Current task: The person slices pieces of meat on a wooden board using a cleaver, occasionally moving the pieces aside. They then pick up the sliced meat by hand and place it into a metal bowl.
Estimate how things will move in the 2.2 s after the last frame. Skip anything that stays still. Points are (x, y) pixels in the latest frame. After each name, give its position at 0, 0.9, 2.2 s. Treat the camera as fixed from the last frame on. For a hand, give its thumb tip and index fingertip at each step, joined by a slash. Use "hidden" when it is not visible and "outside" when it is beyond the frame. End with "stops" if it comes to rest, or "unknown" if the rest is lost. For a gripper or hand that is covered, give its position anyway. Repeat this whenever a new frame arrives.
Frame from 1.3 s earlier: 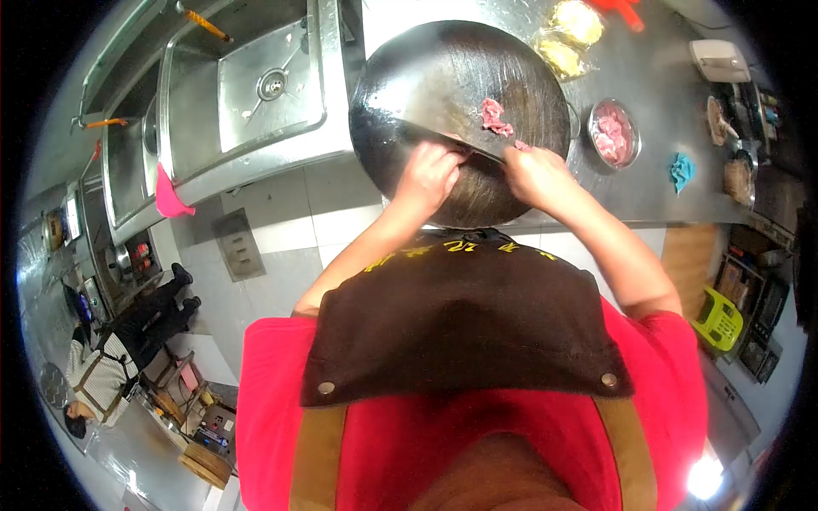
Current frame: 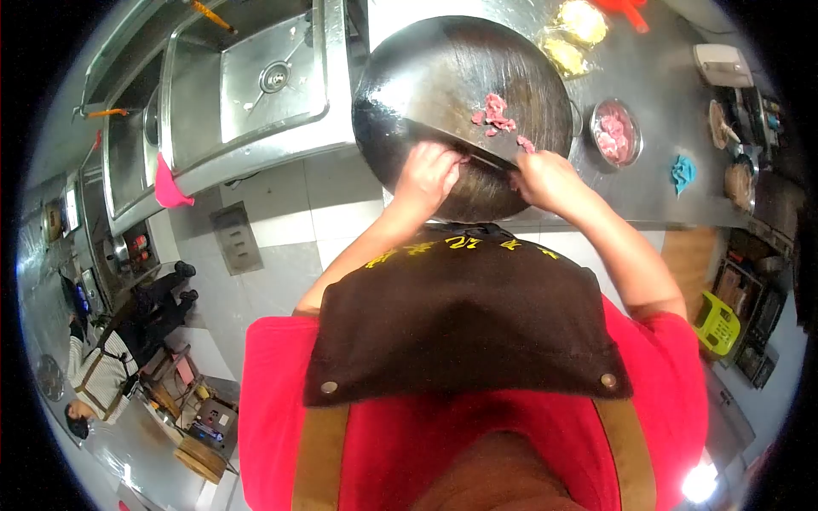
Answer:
cleaver: (464, 144) (445, 116) (467, 161)
left hand: (457, 169)/(462, 156) (448, 169)/(458, 160) (441, 175)/(444, 165)
right hand: (515, 177)/(522, 170) (496, 152)/(504, 146) (522, 187)/(530, 184)

